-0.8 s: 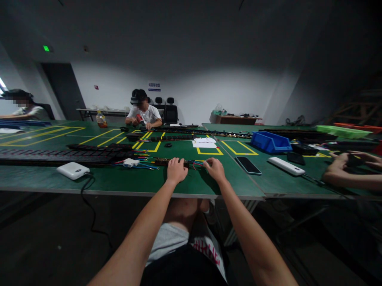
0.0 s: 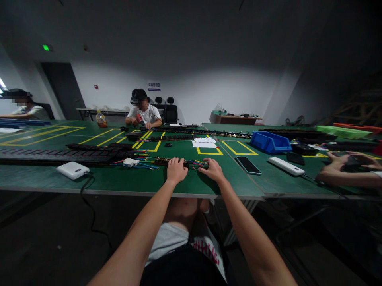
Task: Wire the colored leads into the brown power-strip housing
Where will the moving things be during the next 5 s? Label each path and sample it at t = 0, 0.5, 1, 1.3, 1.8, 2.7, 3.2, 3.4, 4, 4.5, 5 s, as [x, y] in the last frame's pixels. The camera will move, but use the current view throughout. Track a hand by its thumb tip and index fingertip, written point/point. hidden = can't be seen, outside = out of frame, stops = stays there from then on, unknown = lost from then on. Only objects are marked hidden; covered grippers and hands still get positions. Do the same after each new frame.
right hand: [201, 167]/[204, 161] [202, 166]/[203, 162] [204, 163]/[205, 158] [206, 161]/[205, 163] [209, 158]/[207, 164] [202, 165]/[206, 160] [207, 159]/[206, 161] [209, 158]/[207, 161] [205, 162]/[206, 164] stops

